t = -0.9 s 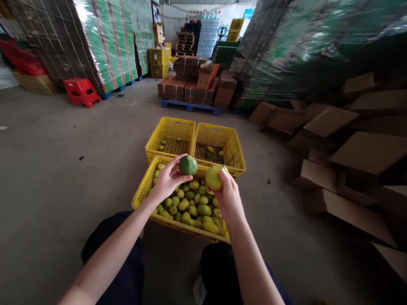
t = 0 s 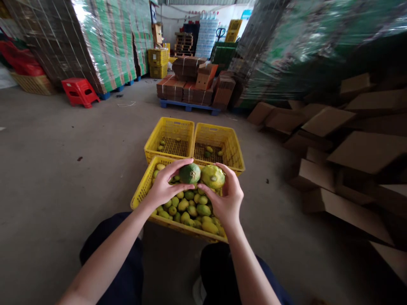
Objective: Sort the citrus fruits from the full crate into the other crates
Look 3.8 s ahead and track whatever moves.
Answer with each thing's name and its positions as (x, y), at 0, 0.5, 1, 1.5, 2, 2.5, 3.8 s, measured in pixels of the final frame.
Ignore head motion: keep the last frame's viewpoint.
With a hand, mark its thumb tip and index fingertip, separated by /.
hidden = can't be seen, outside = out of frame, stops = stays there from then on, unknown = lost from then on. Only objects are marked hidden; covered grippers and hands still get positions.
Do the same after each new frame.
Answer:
round yellow lemon: (212, 176) (212, 176) (211, 176) (201, 185) (204, 181) (202, 183) (202, 180)
dark green citrus fruit: (189, 174) (189, 173) (189, 173) (183, 175) (178, 173) (173, 176) (176, 174)
left hand: (194, 188)/(193, 162) (193, 187)/(193, 162) (193, 184)/(193, 161) (180, 161)/(187, 179) (176, 160)/(184, 164) (172, 163)/(179, 167) (170, 160)/(182, 171)
right hand: (199, 182)/(214, 164) (199, 181)/(214, 165) (199, 181)/(213, 162) (201, 172)/(194, 184) (208, 171)/(203, 174) (208, 171)/(199, 172) (207, 170)/(197, 175)

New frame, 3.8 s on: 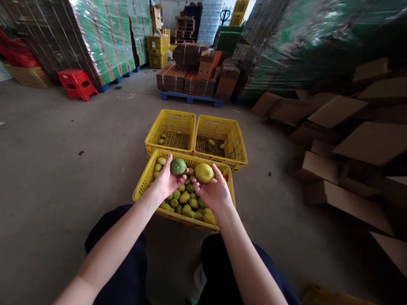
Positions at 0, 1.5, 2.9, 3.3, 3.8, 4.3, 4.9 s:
round yellow lemon: (204, 173) (208, 168) (200, 169) (198, 168) (171, 169) (173, 176) (180, 164)
dark green citrus fruit: (178, 167) (187, 164) (183, 167) (187, 172) (195, 175) (192, 176) (207, 174)
left hand: (172, 153)/(184, 165) (196, 172)/(192, 156) (175, 153)/(191, 164) (181, 160)/(195, 162) (163, 152)/(177, 162) (165, 160)/(182, 169) (175, 156)/(186, 159)
right hand: (210, 163)/(199, 168) (204, 175)/(207, 161) (199, 167)/(198, 162) (182, 176)/(188, 162) (186, 182)/(193, 163) (191, 181)/(191, 165) (210, 162)/(204, 168)

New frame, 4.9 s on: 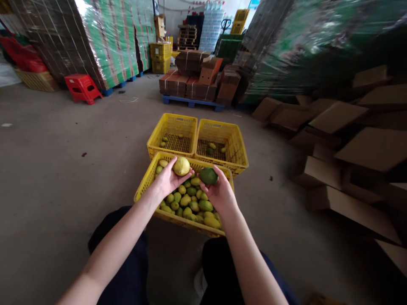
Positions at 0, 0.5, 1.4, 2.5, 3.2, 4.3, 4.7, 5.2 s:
round yellow lemon: (181, 166) (183, 168) (186, 160) (181, 161) (182, 164) (180, 165) (179, 166) (194, 167)
dark green citrus fruit: (208, 176) (204, 178) (209, 169) (199, 169) (204, 175) (199, 174) (201, 175) (215, 168)
left hand: (176, 158)/(188, 161) (174, 160)/(190, 171) (192, 163)/(185, 153) (189, 161)/(185, 156) (180, 153)/(186, 158) (173, 158)/(186, 160) (176, 156)/(180, 159) (200, 176)/(193, 157)
right hand: (210, 165)/(205, 171) (206, 165)/(201, 171) (206, 169)/(213, 161) (203, 170)/(199, 164) (206, 167)/(204, 171) (204, 167)/(201, 169) (206, 165)/(199, 171) (209, 172)/(218, 159)

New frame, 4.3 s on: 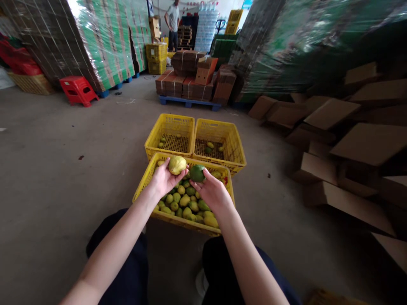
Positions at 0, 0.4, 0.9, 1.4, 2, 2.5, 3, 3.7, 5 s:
round yellow lemon: (177, 165) (176, 167) (191, 168) (197, 171) (213, 173) (212, 171) (208, 175) (203, 180) (201, 185)
dark green citrus fruit: (197, 174) (199, 175) (212, 167) (204, 173) (194, 179) (191, 168) (192, 167) (186, 172) (178, 180)
left hand: (170, 159)/(184, 161) (174, 157)/(177, 159) (198, 176)/(189, 157) (196, 172)/(195, 162) (199, 191)/(200, 174) (198, 178)/(193, 157) (198, 178)/(197, 159) (183, 159)/(190, 170) (173, 162)/(181, 169)
right hand: (201, 167)/(198, 168) (203, 165)/(196, 171) (206, 172)/(215, 158) (197, 169)/(189, 169) (227, 162)/(199, 172) (206, 168)/(208, 170) unknown

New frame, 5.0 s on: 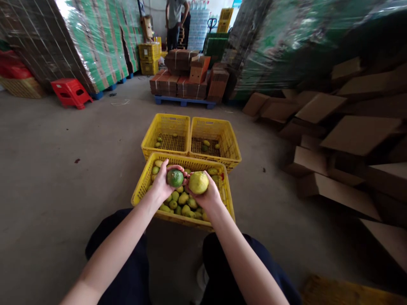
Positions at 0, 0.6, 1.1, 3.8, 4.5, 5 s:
round yellow lemon: (198, 182) (197, 180) (197, 179) (207, 142) stops
dark green citrus fruit: (175, 178) (172, 172) (174, 171) (165, 146) stops
elongated yellow-green lemon: hidden hidden hidden hidden (187, 171) (252, 210)
left hand: (170, 160)/(177, 167) (168, 156)/(175, 163) (173, 161)/(177, 162) (163, 178)/(165, 180) (159, 187)/(156, 184) (166, 178)/(165, 177)
right hand: (201, 171)/(195, 171) (197, 165)/(189, 170) (199, 165)/(191, 168) (189, 177)/(192, 172) (186, 176)/(188, 168) (246, 216)/(245, 200)

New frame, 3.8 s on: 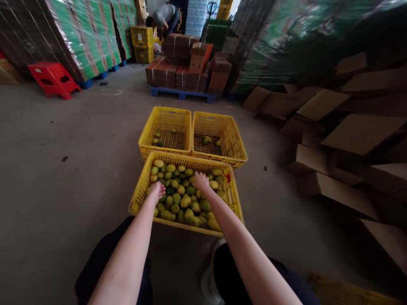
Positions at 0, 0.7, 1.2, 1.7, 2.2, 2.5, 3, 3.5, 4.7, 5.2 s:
elongated yellow-green lemon: hidden (189, 172) (276, 227) (279, 168) (223, 192) (218, 188) (227, 188) (230, 186) (232, 186) (225, 187)
small mottled green citrus fruit: hidden hidden hidden (189, 141) (188, 174) (194, 176) (203, 181) (206, 189) (205, 188) (197, 185)
left hand: (163, 180)/(165, 182) (158, 189)/(155, 186) (165, 179)/(165, 178) (191, 143)/(187, 138) (187, 171)/(186, 173) (201, 180)/(192, 169) (207, 188)/(200, 176) (214, 205)/(203, 180) (208, 198)/(204, 180) (187, 169)/(197, 187)
right hand: (192, 178)/(194, 173) (188, 178)/(190, 169) (269, 235)/(264, 213) (278, 174)/(273, 157) (223, 195)/(216, 185) (212, 195)/(215, 187) (218, 195)/(229, 179) (225, 194)/(236, 176) (231, 195)/(240, 176) unknown

